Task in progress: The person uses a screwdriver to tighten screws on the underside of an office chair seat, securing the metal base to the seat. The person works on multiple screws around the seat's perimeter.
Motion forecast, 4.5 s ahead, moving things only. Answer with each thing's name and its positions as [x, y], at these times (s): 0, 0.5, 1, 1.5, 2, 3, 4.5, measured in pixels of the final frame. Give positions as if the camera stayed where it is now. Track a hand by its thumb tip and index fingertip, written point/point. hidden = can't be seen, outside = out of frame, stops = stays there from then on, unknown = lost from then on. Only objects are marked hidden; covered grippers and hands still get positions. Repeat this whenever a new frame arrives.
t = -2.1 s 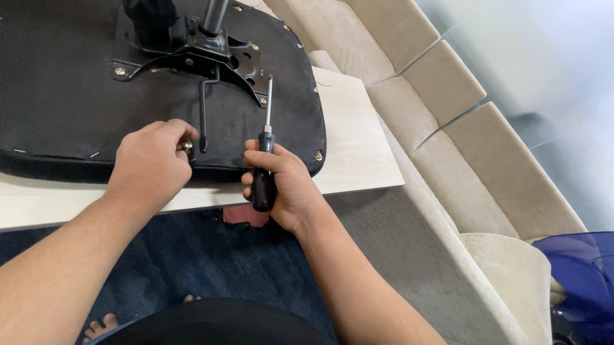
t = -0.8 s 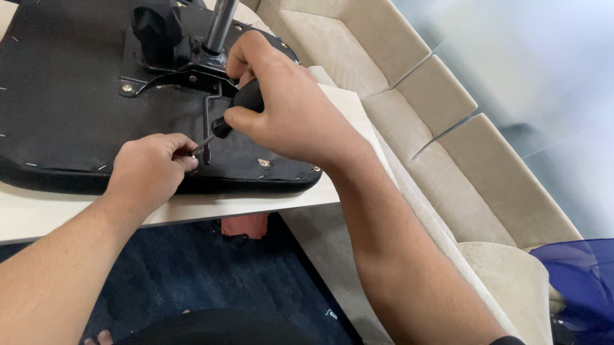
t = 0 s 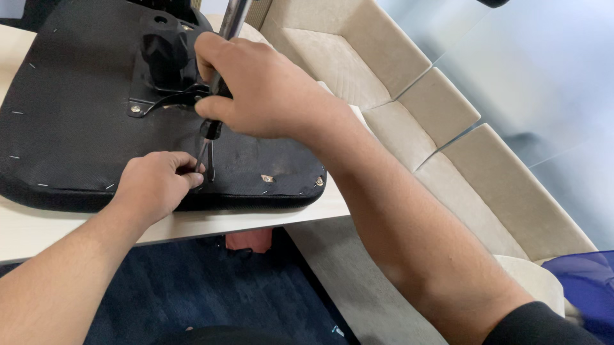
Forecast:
black-handled screwdriver: [212, 127] [206, 126] [210, 130] [211, 125] [206, 128] [197, 128] [193, 99]
left hand: [200, 179]/[198, 172] [200, 178]/[194, 172] [205, 182]/[199, 169] [199, 176]/[198, 159] [204, 179]/[194, 159] [217, 133]/[206, 117] [190, 127]/[194, 117]
right hand: [205, 102]/[215, 78] [212, 109]/[201, 82] [199, 107]/[216, 86] [202, 104]/[221, 80] [202, 111]/[212, 78] [189, 103]/[215, 88] [176, 109]/[175, 51]

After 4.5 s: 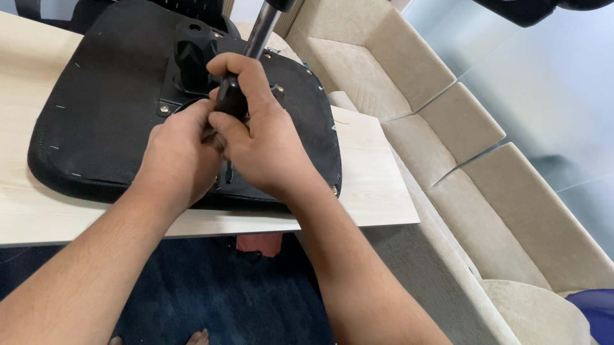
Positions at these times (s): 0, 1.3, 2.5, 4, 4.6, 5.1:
black-handled screwdriver: [226, 107] [241, 109] [238, 105] [239, 139] [239, 134] [246, 121]
left hand: [221, 133]/[225, 123] [229, 122]/[229, 114] [227, 126]/[234, 115] [261, 141]/[251, 128] [259, 144]/[243, 124] [253, 137]/[251, 132]
right hand: [212, 116]/[215, 64] [230, 117]/[230, 70] [225, 113]/[242, 53] [239, 111]/[261, 119] [236, 120]/[258, 111] [253, 140]/[246, 109]

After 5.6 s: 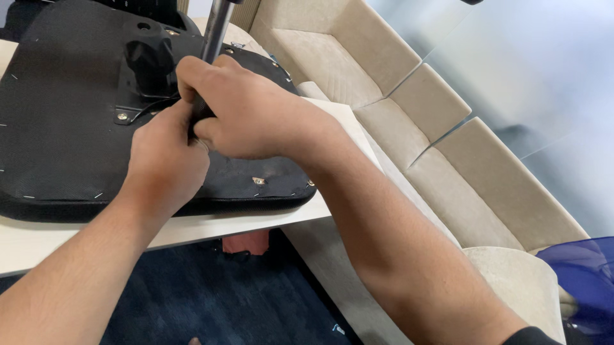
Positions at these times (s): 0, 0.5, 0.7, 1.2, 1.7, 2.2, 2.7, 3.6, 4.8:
black-handled screwdriver: [197, 120] [207, 136] [210, 126] [203, 121] [198, 129] [193, 129] [204, 131] [195, 134] [183, 140]
left hand: [214, 130]/[210, 123] [227, 145]/[216, 134] [229, 140]/[217, 128] [219, 139]/[215, 131] [225, 139]/[213, 136] [218, 132]/[206, 117] [218, 138]/[212, 130] [212, 138]/[209, 131] [200, 138]/[196, 137]
right hand: [200, 127]/[199, 102] [211, 121]/[231, 101] [220, 130]/[208, 106] [211, 130]/[216, 100] [183, 107]/[217, 102] [189, 104]/[215, 97] [211, 120]/[224, 102] [203, 121]/[209, 98] [177, 111]/[191, 98]

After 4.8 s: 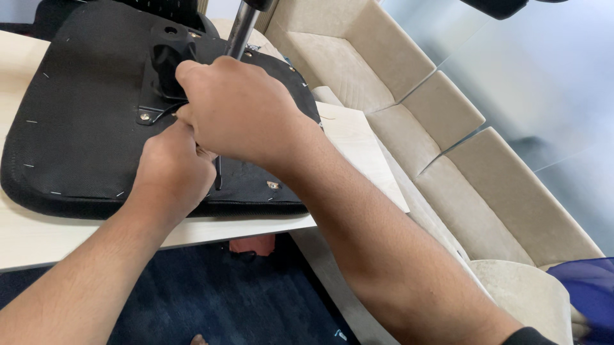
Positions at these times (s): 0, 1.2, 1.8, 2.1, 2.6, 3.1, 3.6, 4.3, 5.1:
black-handled screwdriver: [197, 142] [207, 116] [208, 115] [206, 114] [202, 115] [200, 115] [197, 111] [204, 113] [208, 111]
left hand: [214, 141]/[209, 139] [214, 145]/[213, 141] [210, 147]/[200, 133] [203, 140]/[205, 137] [204, 137]/[195, 142] [209, 139]/[196, 138] [213, 138]/[194, 133] [209, 151]/[199, 152] [206, 141]/[205, 135]
right hand: [193, 114]/[207, 102] [190, 114]/[188, 67] [184, 117]/[207, 55] [199, 117]/[212, 71] [184, 117]/[203, 68] [179, 114]/[192, 68] [175, 116]/[193, 60] [174, 112]/[200, 68] [199, 113]/[197, 65]

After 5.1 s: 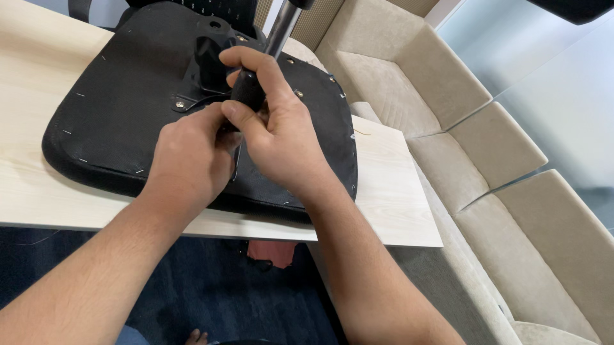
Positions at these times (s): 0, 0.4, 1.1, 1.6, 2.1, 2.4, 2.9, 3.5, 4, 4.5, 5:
left hand: [234, 138]/[234, 132] [232, 139]/[230, 127] [239, 133]/[233, 127] [239, 136]/[235, 128] [245, 133]/[240, 132] [239, 138]/[238, 132] [243, 131]/[236, 123] [247, 139]/[239, 131] [245, 131]/[236, 119] [235, 131]/[231, 126] [235, 141]/[233, 132]
right hand: [227, 106]/[230, 59] [231, 107]/[246, 62] [234, 105]/[229, 57] [236, 105]/[231, 55] [243, 109]/[239, 64] [232, 108]/[243, 83] [235, 110]/[228, 75] [233, 111]/[240, 84] [240, 118]/[228, 71] [235, 113]/[228, 70] [236, 99]/[221, 57]

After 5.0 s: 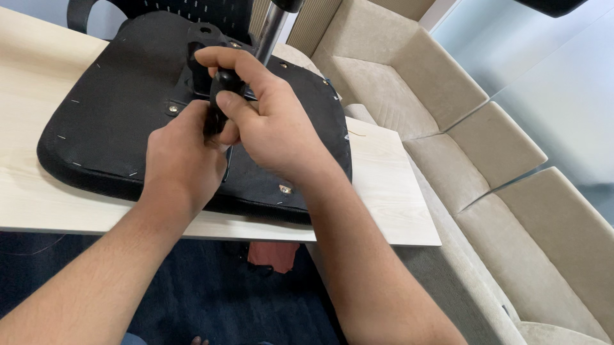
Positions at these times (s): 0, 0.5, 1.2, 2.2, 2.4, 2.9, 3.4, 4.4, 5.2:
left hand: [222, 140]/[220, 132] [237, 132]/[219, 124] [230, 131]/[221, 131] [225, 126]/[214, 109] [221, 115]/[211, 107] [225, 121]/[213, 104] [217, 124]/[217, 109] [232, 126]/[219, 119] [222, 129]/[218, 124]
right hand: [217, 98]/[201, 56] [215, 96]/[208, 59] [224, 94]/[224, 61] [207, 86]/[209, 55] [205, 90]/[212, 50] [216, 94]/[237, 61] [212, 92]/[241, 59] [222, 90]/[227, 57] [200, 90]/[199, 53]

